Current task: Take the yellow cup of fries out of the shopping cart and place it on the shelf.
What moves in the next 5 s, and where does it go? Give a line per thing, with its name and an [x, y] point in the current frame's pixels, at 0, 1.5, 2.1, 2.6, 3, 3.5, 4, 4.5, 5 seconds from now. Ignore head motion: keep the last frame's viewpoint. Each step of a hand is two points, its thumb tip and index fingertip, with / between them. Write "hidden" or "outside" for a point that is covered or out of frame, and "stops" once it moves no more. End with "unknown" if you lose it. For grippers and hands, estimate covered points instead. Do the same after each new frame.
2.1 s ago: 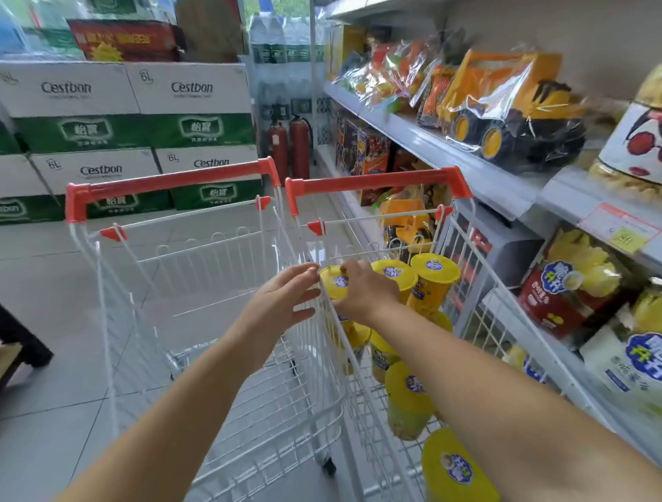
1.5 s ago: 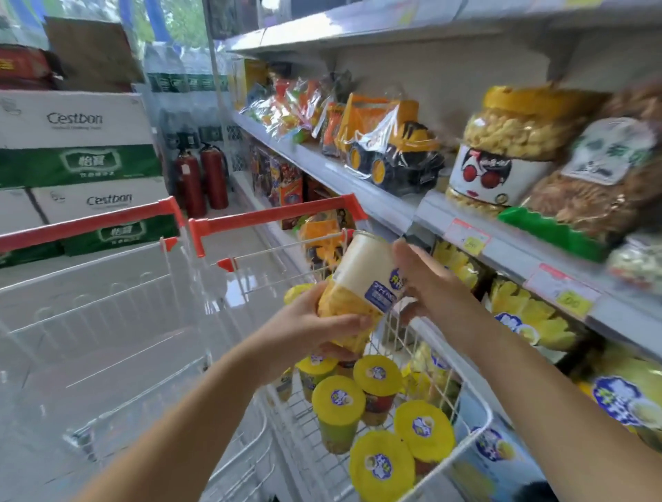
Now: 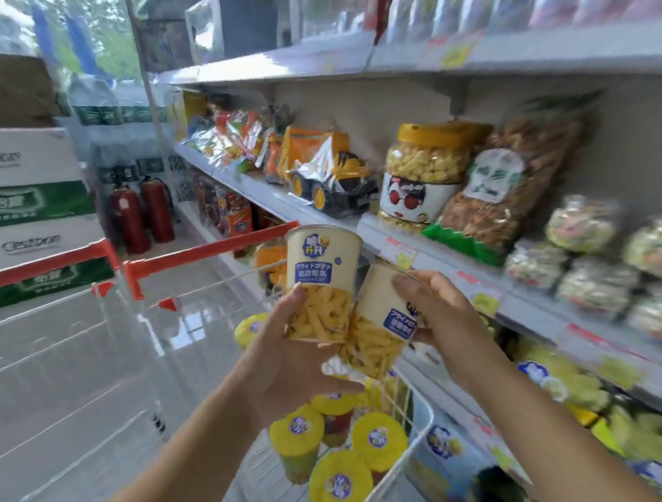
cream cup of fries: [321, 284] outside outside outside outside outside hidden hidden hidden
cream cup of fries: [383, 321] outside outside stops
shopping cart with red handle: [274, 388] [274, 388] [274, 388] [274, 388] [274, 388] [274, 388] [274, 388] [309, 403] outside
left hand: [321, 293]/[362, 294] outside outside outside outside outside [394, 323]/[408, 310] [365, 421]/[360, 373] outside/[450, 492]
right hand: [401, 282]/[397, 279] outside outside outside outside outside [543, 403]/[506, 372] [420, 443]/[449, 474] outside

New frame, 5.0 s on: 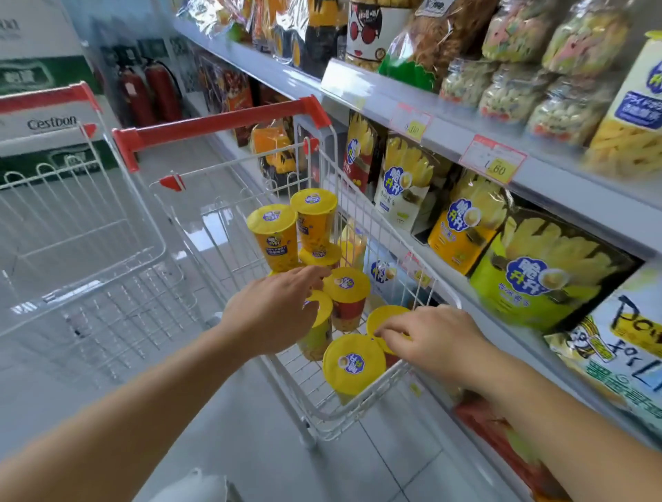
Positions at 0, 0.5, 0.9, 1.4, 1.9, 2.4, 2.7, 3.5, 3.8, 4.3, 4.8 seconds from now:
green cup of fries: [354, 370] [347, 411] [285, 268] [256, 256] [251, 256] [405, 205] [558, 175] [639, 188] [639, 186] outside outside
green cup of fries: [317, 325] [317, 325] [317, 325] [299, 363] [320, 310] [510, 255] outside outside outside stops
shopping cart with red handle: [300, 279] [293, 330] stops
left hand: [323, 288]/[336, 256] [295, 324]/[307, 273] [304, 303]/[295, 267] [277, 265]/[269, 241] [263, 252]/[279, 249] [400, 178]/[465, 204] [561, 134]/outside outside/[659, 182] outside/[658, 184] outside outside
right hand: [384, 328]/[374, 326] [344, 435]/[336, 370] [310, 249]/[306, 267] [291, 385]/[303, 331] [324, 301]/[339, 271] [543, 200]/[534, 165] outside outside outside outside unknown

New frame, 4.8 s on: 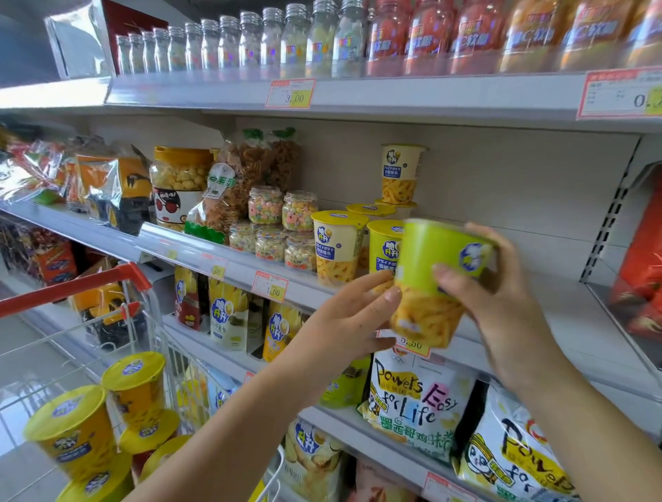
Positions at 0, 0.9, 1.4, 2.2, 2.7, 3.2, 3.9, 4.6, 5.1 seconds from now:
green cup of fries: [437, 284] [426, 240] hidden hidden hidden hidden [422, 236] stops
green cup of fries: [98, 484] [98, 484] [98, 484] outside outside [183, 372] [499, 255] [449, 240] [449, 225]
orange-yellow cup of fries: [73, 434] [73, 434] [73, 434] [69, 424] [76, 449] [104, 413] [310, 333] [315, 327] [354, 322]
left hand: [397, 299]/[397, 281] [320, 319]/[322, 300] [130, 384]/[142, 364] [91, 427]/[67, 389] [104, 412]/[66, 400] [124, 378]/[121, 333] [326, 288]/[296, 239] [329, 291]/[305, 245] [381, 280]/[346, 232]
right hand: [438, 269]/[476, 224] [418, 272]/[444, 215] [240, 364]/[207, 362] outside/[97, 449] outside/[101, 486] [203, 337]/[225, 313] [474, 225]/[539, 197] [447, 252]/[442, 245] [472, 229]/[464, 215]

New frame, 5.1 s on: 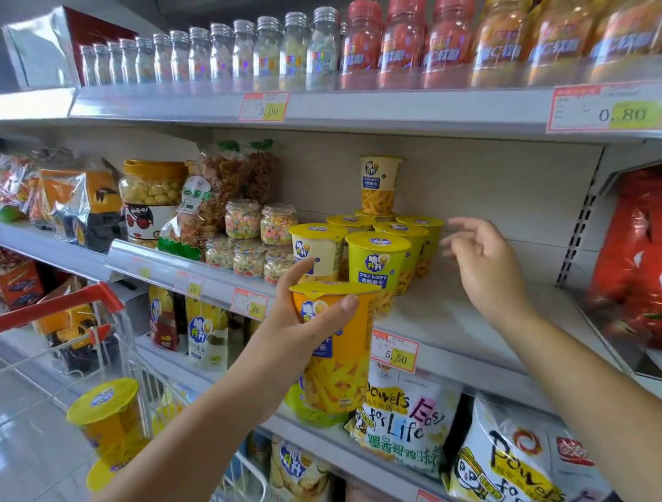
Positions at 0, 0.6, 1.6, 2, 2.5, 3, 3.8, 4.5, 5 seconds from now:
orange-yellow cup of fries: [335, 346] [455, 286] hidden hidden hidden hidden [446, 285] stops
orange-yellow cup of fries: [110, 419] [110, 419] [110, 419] [98, 413] [51, 440] [33, 454] [221, 369] [327, 387] [329, 289]
red cup of fries: outside outside outside outside outside outside [276, 422] [410, 448] [344, 468]
left hand: [362, 301]/[326, 248] [377, 292]/[342, 244] outside/[5, 436] outside [59, 490]/[58, 438] [55, 474]/[49, 437] [207, 385]/[282, 381] [318, 394]/[401, 402] [310, 414]/[356, 405]
right hand: [452, 240]/[444, 226] [446, 300]/[481, 230] [96, 459]/[116, 415] [58, 430]/[104, 394] [26, 416]/[55, 397] outside [269, 368]/[284, 309] [352, 328]/[338, 304] [321, 294]/[358, 235]

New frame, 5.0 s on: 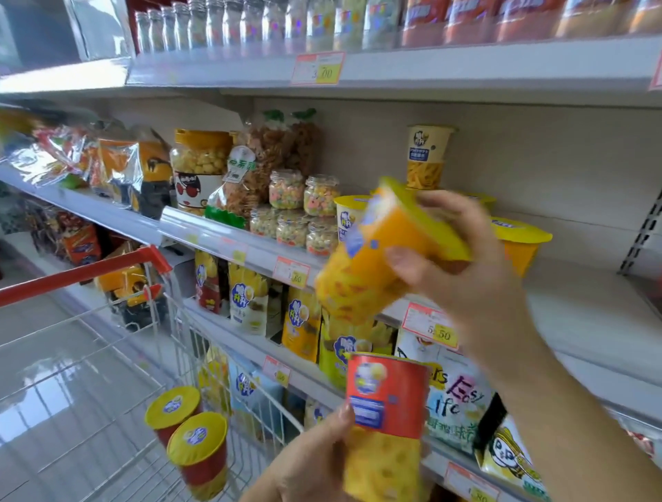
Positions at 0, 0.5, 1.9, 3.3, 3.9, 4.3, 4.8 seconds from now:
orange-yellow cup of fries: [385, 254] [639, 243] [518, 219] stops
red cup of fries: [385, 426] [365, 356] [646, 272] hidden hidden hidden hidden
red cup of fries: [200, 454] [200, 454] [200, 454] [200, 454] [160, 417] [214, 384] [259, 328]
red cup of fries: [173, 414] [173, 414] [173, 414] [173, 414] [162, 415] [174, 423] [195, 357]
left hand: [355, 374]/[397, 371] [363, 391]/[403, 364] [569, 339]/[522, 263] [127, 411]/[143, 388] [155, 430]/[166, 381] [166, 434]/[188, 384] [181, 324]/[207, 290]
right hand: [381, 255]/[419, 199] [590, 233]/[643, 198] [620, 279]/outside [202, 414]/[187, 398] [156, 437]/[167, 370] [208, 399]/[228, 338] [270, 331]/[298, 284]

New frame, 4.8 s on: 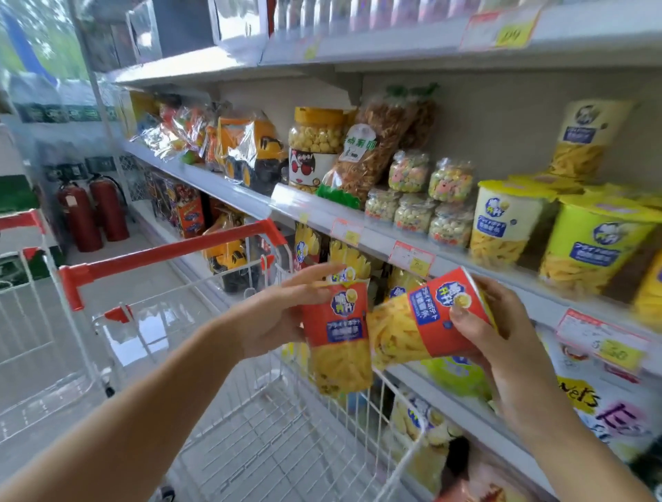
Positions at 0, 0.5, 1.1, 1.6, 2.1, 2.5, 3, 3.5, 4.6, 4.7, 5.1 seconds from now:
red cup of fries: [429, 319] outside outside outside outside stops
red cup of fries: [337, 335] [483, 298] [601, 297] [646, 309] [648, 328] outside outside outside outside outside outside
left hand: [334, 301]/[346, 270] [475, 227]/[509, 253] outside/[577, 229] outside/[606, 220] outside outside outside outside outside/[650, 190] [633, 205]/[617, 181] [619, 215]/[617, 185]
right hand: [458, 325]/[463, 275] outside outside outside outside outside outside outside outside outside outside

